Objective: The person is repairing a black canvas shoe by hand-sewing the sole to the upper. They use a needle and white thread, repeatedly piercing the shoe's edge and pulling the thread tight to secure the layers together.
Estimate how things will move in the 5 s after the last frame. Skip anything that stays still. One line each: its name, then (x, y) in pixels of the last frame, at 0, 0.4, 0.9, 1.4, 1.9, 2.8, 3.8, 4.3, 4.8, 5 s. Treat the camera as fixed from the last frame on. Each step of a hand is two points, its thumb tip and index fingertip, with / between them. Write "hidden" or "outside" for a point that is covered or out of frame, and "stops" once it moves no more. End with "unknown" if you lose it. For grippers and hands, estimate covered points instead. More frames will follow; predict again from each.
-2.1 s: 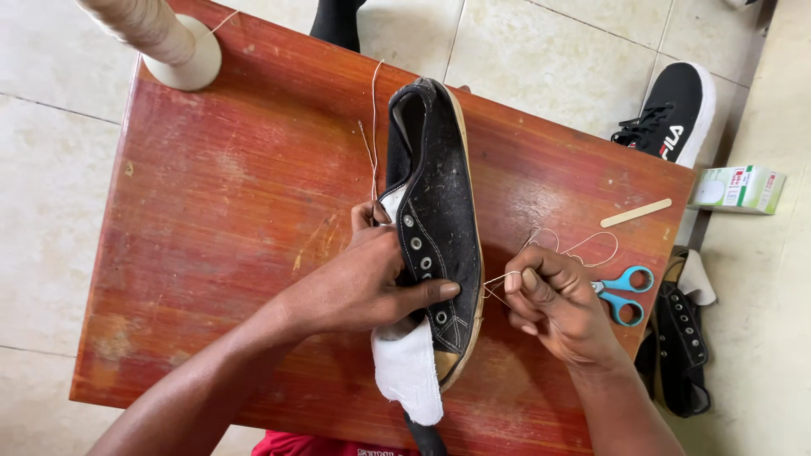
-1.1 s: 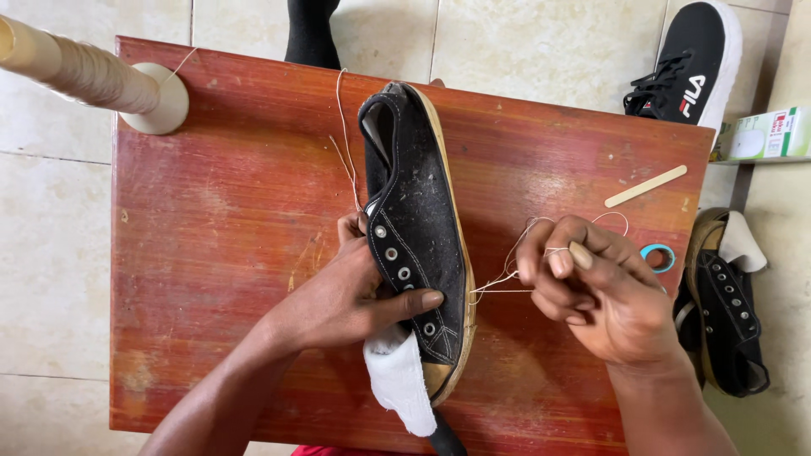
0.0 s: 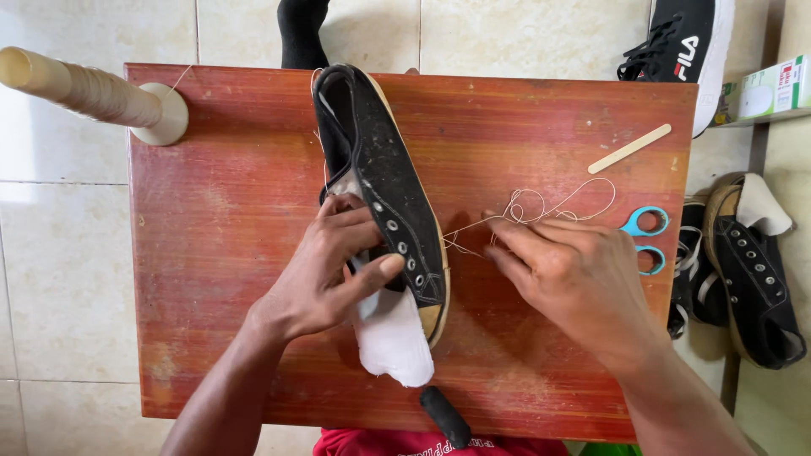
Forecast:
white thread: (492, 219) (472, 222) (466, 233) (484, 240) (520, 237) (510, 227) (482, 254) (533, 237) (536, 222) (538, 217)
left hand: (402, 258)/(409, 263) (401, 257)/(396, 259) (405, 258)/(378, 275) (385, 255)/(368, 272) (390, 238)/(363, 263) (300, 180)/(276, 166) (394, 253)/(402, 235) stops
right hand: (493, 243)/(496, 228) (491, 260)/(472, 232) (481, 256)/(483, 262) (543, 257)/(539, 261) (755, 204)/(728, 202) (555, 191)/(569, 171) (498, 256)/(517, 273) outside/(806, 248) (729, 148)/(718, 133) (619, 159)/(641, 164)

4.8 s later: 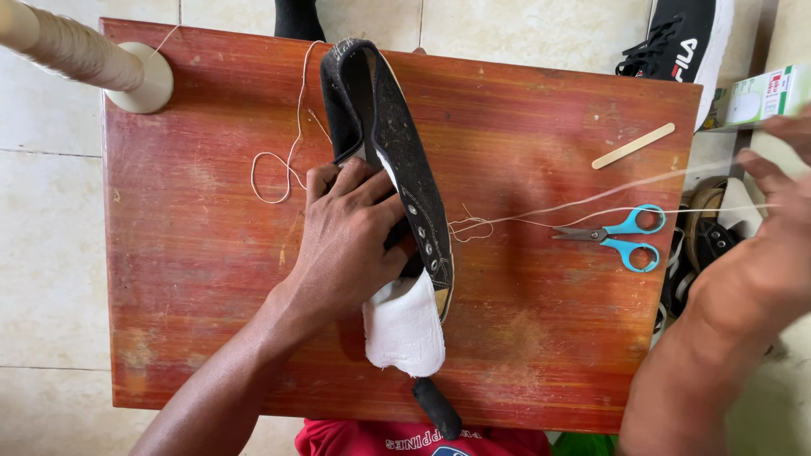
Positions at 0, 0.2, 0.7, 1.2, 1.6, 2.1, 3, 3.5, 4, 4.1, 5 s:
black canvas shoe: (400, 200) (401, 199) (403, 199) (400, 196) (399, 198) (404, 203) (404, 203) (378, 200) (371, 197) stops
white thread: (545, 213) (543, 209) (495, 220) (528, 212) (465, 234) (476, 231) (460, 243) (451, 278) (458, 258) (457, 259) (459, 228)
left hand: (399, 237)/(406, 220) (399, 236)/(403, 224) (403, 236)/(404, 224) (395, 236)/(404, 224) (412, 238)/(411, 241) (366, 232)/(323, 254) (341, 232)/(304, 191) (381, 245)/(378, 245) (376, 252)/(375, 246) (376, 256)/(372, 249) (365, 255)/(368, 258)
right hand: (749, 145)/(736, 130) (630, 153)/(651, 159) (511, 218)/(523, 212) (572, 198)/(578, 178) (475, 237)/(482, 238) (492, 228)/(496, 238) (490, 254)/(501, 272) (464, 313)/(478, 324) (475, 294)/(487, 306) (473, 293)/(485, 305) (491, 238)/(491, 253)

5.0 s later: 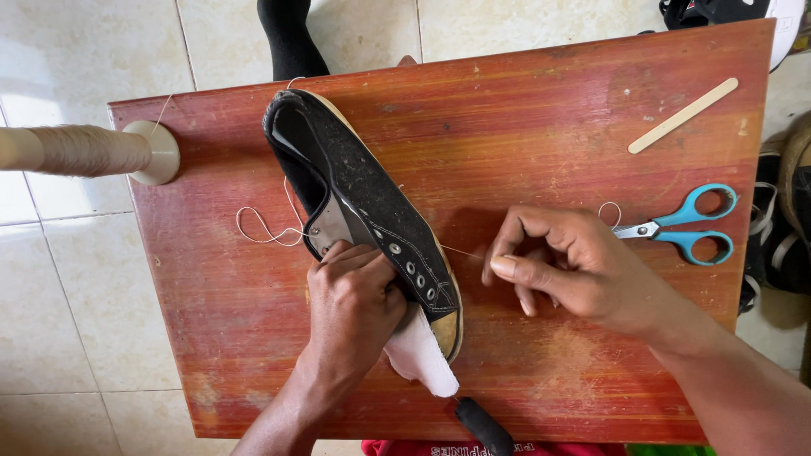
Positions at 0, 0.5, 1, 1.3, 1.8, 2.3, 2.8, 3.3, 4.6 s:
white thread: (466, 253) (468, 237) (471, 242) (475, 241) (474, 241) (472, 243) (467, 246) (468, 247) (469, 291)
left hand: (378, 287)/(378, 294) (379, 292)/(378, 295) (364, 278)/(366, 297) (359, 277)/(364, 291) (385, 281)/(365, 296) (385, 280)/(367, 277) (387, 288)/(389, 281) (388, 291)/(382, 283) (448, 262)/(384, 294)
right hand: (500, 263)/(505, 277) (530, 214)/(535, 226) (520, 216)/(532, 230) (510, 219)/(527, 232) (506, 227)/(520, 243) (507, 234)/(519, 248) (505, 242)/(516, 257) (505, 243)/(514, 259) (465, 434)/(499, 396)

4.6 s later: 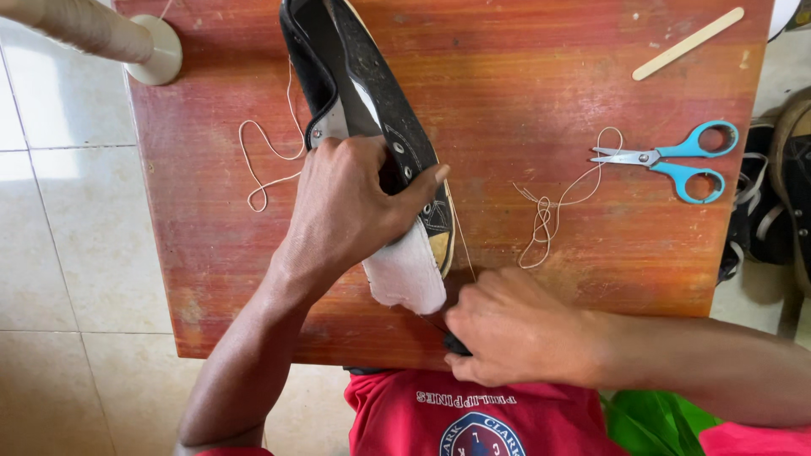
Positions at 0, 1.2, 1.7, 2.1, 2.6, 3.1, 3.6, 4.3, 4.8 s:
black canvas shoe: (380, 133) (378, 108) (384, 103) (398, 101) (399, 121) (394, 131) (399, 148) stops
white thread: (461, 234) (443, 202) (443, 198) (443, 198) (443, 198) (443, 198) (368, 184) (245, 138) (385, 197)
black-handled sewing awl: (456, 343) (506, 201) (502, 195) (510, 205) (489, 207) (485, 200) (481, 194) stops
left hand: (445, 171)/(379, 198) (383, 176)/(380, 203) (388, 175)/(375, 209) (406, 178)/(377, 221) (427, 202)/(414, 205) (426, 206)/(402, 220) (314, 184)/(305, 204) (378, 209)/(359, 222) (372, 204)/(370, 201)
right hand: (448, 359)/(483, 328) (483, 207)/(449, 176) (476, 203)/(444, 176) (480, 203)/(456, 180) (484, 213)/(475, 188) (474, 205)/(463, 183) (476, 199)/(474, 180) (476, 202)/(481, 184) (471, 193)/(479, 177)

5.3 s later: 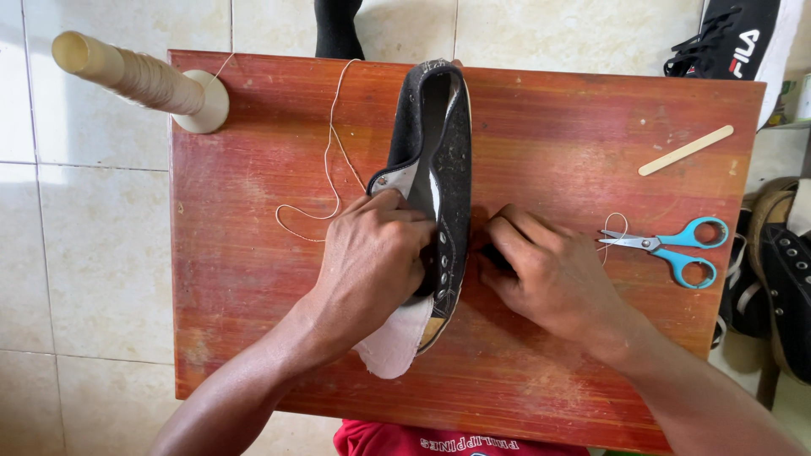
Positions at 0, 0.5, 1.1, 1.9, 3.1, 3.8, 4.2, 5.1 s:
black canvas shoe: (431, 209) (430, 208) (432, 205) (441, 175) (438, 198) (438, 202) (435, 205) (432, 204)
white thread: (310, 218) (310, 218) (318, 215) (357, 223) (517, 280) (508, 241) (510, 247) (504, 256)
black-handled sewing awl: (495, 257) (498, 259) (507, 260) (597, 276) (569, 252) (564, 251) (572, 251) (549, 252)
left hand: (409, 253)/(416, 258) (418, 266)/(436, 247) (421, 266)/(441, 245) (439, 256)/(437, 255) (439, 260)/(445, 240) (426, 265)/(454, 223) (446, 259)/(449, 228) (426, 263)/(442, 229)
right hand: (493, 256)/(497, 245) (491, 254)/(494, 243) (498, 260)/(493, 247) (565, 268)/(588, 266) (533, 255)/(543, 243) (531, 244)/(527, 245) (543, 260)/(535, 249) (523, 248)/(546, 267)

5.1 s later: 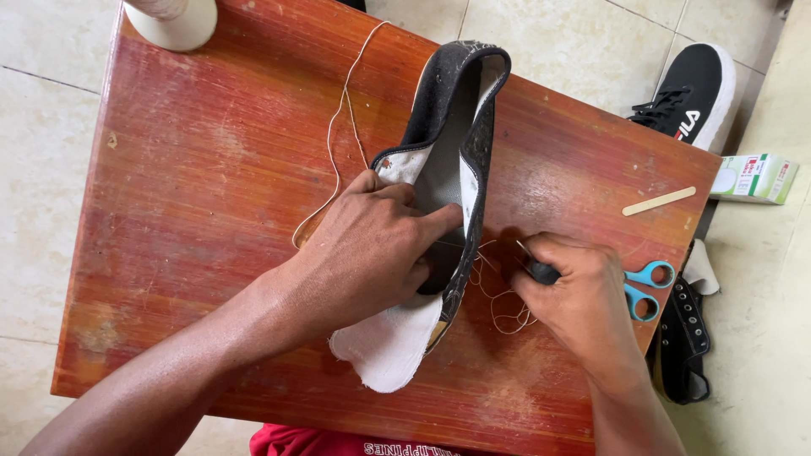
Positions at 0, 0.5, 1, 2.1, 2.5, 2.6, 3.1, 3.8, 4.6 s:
white thread: (489, 266) (502, 270) (574, 298) (582, 243) (534, 242) (534, 241) (571, 245) (543, 217) (562, 193)
black-handled sewing awl: (542, 271) (558, 279) (636, 319) (693, 261) (595, 276) (570, 279) (650, 301) (664, 241) (699, 274)
left hand: (416, 262)/(442, 229) (409, 266)/(438, 235) (555, 340)/(564, 273) (524, 267)/(507, 274) (542, 261)/(523, 271) (545, 260)/(523, 269) (542, 291)/(546, 275) (530, 238)/(539, 228) (530, 239)/(555, 219)
right hand: (514, 262)/(539, 285) (526, 278)/(529, 285) (615, 319)/(598, 327) (737, 205)/(711, 229) (529, 276)/(548, 269) (509, 278)/(530, 283) (672, 282)/(656, 281) (618, 199)/(632, 188) (748, 229)/(728, 236)

